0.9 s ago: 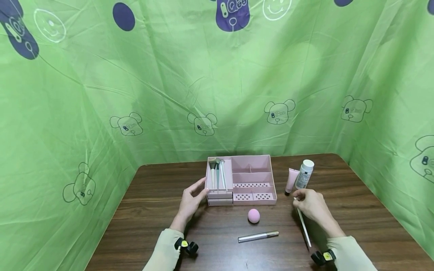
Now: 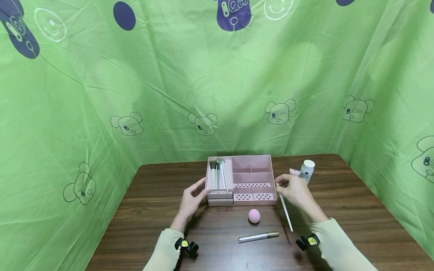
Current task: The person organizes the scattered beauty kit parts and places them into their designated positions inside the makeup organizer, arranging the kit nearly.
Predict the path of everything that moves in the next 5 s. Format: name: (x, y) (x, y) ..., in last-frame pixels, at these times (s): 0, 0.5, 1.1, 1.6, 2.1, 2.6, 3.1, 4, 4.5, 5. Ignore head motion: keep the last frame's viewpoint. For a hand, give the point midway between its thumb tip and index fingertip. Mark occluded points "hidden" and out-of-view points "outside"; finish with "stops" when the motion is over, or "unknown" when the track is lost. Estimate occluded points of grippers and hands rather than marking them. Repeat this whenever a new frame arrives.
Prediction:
thin white makeup brush: (285, 209) (272, 198) (260, 189) (251, 183) (242, 176) (234, 172) (230, 173) stops
right hand: (278, 187) (265, 178) (253, 169) (244, 161) (236, 155) (231, 152) (227, 154) (229, 158) (230, 158) (233, 160)

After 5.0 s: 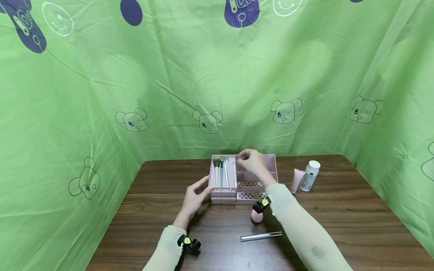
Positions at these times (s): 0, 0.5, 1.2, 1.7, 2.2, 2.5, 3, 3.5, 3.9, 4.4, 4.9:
right hand: (237, 159) (242, 162) (248, 169) (255, 175) (259, 181) (261, 186) (265, 198) (267, 210) (268, 216) (269, 227) (268, 235)

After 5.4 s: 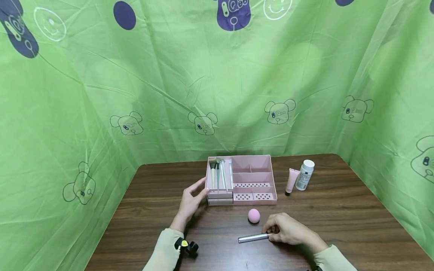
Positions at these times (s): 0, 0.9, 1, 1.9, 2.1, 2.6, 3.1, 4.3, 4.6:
silver-handled makeup brush: (259, 237) (261, 233) (262, 230) (262, 205) (261, 200) (259, 191) (257, 186) (253, 181) (251, 184)
right hand: (266, 239) (269, 234) (269, 232) (268, 208) (267, 203) (265, 193) (264, 188) (259, 181) (258, 180)

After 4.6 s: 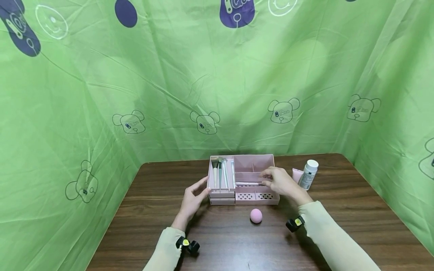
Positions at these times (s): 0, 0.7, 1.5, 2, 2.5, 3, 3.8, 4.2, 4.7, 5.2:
right hand: (260, 180) (260, 181) (260, 187) (260, 191) (260, 198) (258, 203) (258, 210) (257, 212) (255, 217) (253, 218)

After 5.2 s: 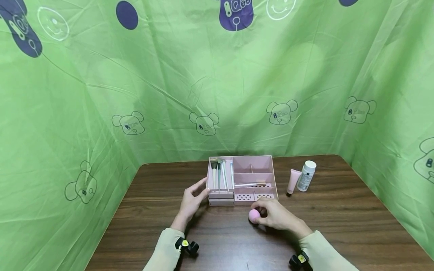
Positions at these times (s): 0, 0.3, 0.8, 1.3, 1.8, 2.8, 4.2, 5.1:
pink makeup sponge: (254, 216) (254, 216) (253, 213) (252, 210) (250, 207) (246, 192) (243, 196) (243, 196)
right hand: (252, 218) (252, 218) (251, 215) (249, 211) (248, 207) (244, 193) (247, 191) (260, 177)

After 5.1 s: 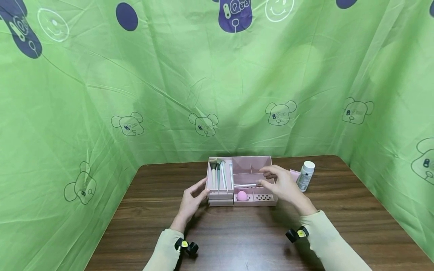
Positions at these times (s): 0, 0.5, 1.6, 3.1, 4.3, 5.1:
pink cosmetic tube: (294, 175) (294, 175) (294, 175) (291, 182) (286, 173) (273, 165)
right hand: (259, 178) (268, 170) (292, 162) (293, 176) (287, 170) (274, 161)

